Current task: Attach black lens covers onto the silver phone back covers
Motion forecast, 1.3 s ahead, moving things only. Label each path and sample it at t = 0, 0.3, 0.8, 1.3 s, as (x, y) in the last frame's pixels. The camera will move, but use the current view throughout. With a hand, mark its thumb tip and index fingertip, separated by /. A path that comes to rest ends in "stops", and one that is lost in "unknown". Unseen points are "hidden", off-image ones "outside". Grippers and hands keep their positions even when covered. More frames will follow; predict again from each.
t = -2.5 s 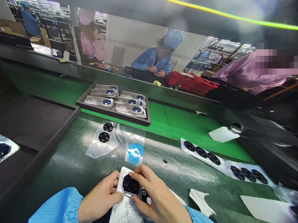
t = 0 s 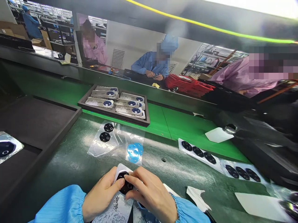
left hand: (126, 178)/(127, 179) (125, 176)/(126, 180) (124, 171)/(126, 174) (131, 191)/(128, 177)
right hand: (125, 196)/(125, 178) (123, 200)/(125, 176) (134, 174)/(132, 167) (134, 178)/(133, 177)

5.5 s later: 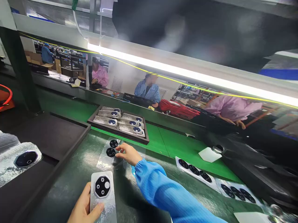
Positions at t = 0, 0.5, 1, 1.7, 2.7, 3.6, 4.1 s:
silver phone back cover: (103, 201) (104, 202) (105, 203) (135, 216) (150, 212) (149, 215) (150, 216)
black lens cover: (111, 152) (111, 153) (109, 153) (153, 181) hidden (168, 208) (158, 202)
right hand: (114, 154)/(115, 151) (110, 150)/(113, 147) (110, 159)/(109, 150) (154, 188)/(152, 178) unknown

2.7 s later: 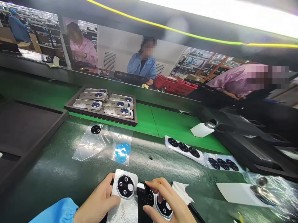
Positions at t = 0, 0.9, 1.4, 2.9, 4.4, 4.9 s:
silver phone back cover: (123, 201) (123, 204) (123, 205) (123, 208) (120, 210) (118, 211)
black lens cover: hidden (144, 194) (134, 190) (127, 191) (124, 191) (122, 192)
left hand: (123, 203)/(127, 184) (124, 200)/(127, 182) (124, 204)/(127, 184) (124, 207)/(128, 186) (120, 188)/(123, 184) (117, 186)/(122, 183)

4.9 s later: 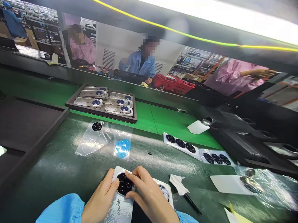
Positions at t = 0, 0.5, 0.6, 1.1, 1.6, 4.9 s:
silver phone back cover: (120, 201) (118, 202) (118, 202) (115, 199) (114, 197) hidden
silver phone back cover: (163, 202) (163, 202) (163, 202) (163, 202) (163, 202) (154, 211)
black lens cover: (124, 183) (123, 184) (123, 183) (122, 179) (121, 176) hidden
left hand: (119, 178)/(123, 176) (122, 180)/(122, 182) (122, 180)/(121, 183) (120, 174)/(119, 179) (120, 169)/(121, 175) unknown
right hand: (129, 192)/(124, 176) (125, 191)/(124, 177) (123, 194)/(125, 179) (122, 186)/(124, 171) (129, 174)/(125, 167) (159, 209)/(159, 185)

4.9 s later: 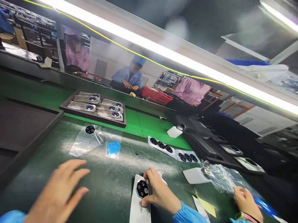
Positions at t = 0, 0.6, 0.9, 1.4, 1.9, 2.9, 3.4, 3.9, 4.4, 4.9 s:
silver phone back cover: (141, 202) (82, 188) (84, 183) (86, 182) (86, 183) (114, 175) (113, 176) stops
black lens cover: (90, 129) (90, 129) (92, 133) (90, 133) (94, 130) (130, 162) (129, 163) stops
right hand: (145, 202)/(145, 181) (93, 139)/(94, 133) (90, 131)/(93, 128) (88, 134)/(90, 129) (95, 136)/(93, 128) (131, 167)/(131, 157) (130, 168)/(130, 157) stops

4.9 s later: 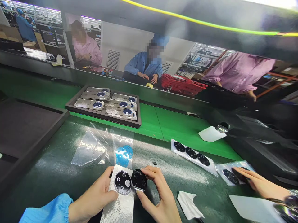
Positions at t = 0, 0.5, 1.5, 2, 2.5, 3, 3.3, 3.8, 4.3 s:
silver phone back cover: (119, 197) (120, 202) (118, 203) (117, 206) (114, 208) (111, 205) (110, 202) (113, 208) (113, 209)
black lens cover: (139, 180) (126, 188) (125, 188) (125, 191) (124, 190) (120, 185) (119, 182) (122, 188) (123, 191)
left hand: (122, 197)/(126, 174) (122, 205)/(128, 179) (119, 200)/(127, 175) (122, 184)/(126, 177) (124, 190)/(127, 182) (121, 180)/(125, 173) (119, 177)/(125, 173) (124, 185)/(126, 178) (128, 206)/(126, 189)
right hand: (141, 187)/(141, 173) (131, 197)/(128, 179) (128, 196)/(127, 181) (121, 198)/(127, 186) (120, 197)/(127, 186) (135, 183)/(133, 170) (132, 182)/(125, 172) (127, 195)/(124, 178) (131, 184)/(128, 192)

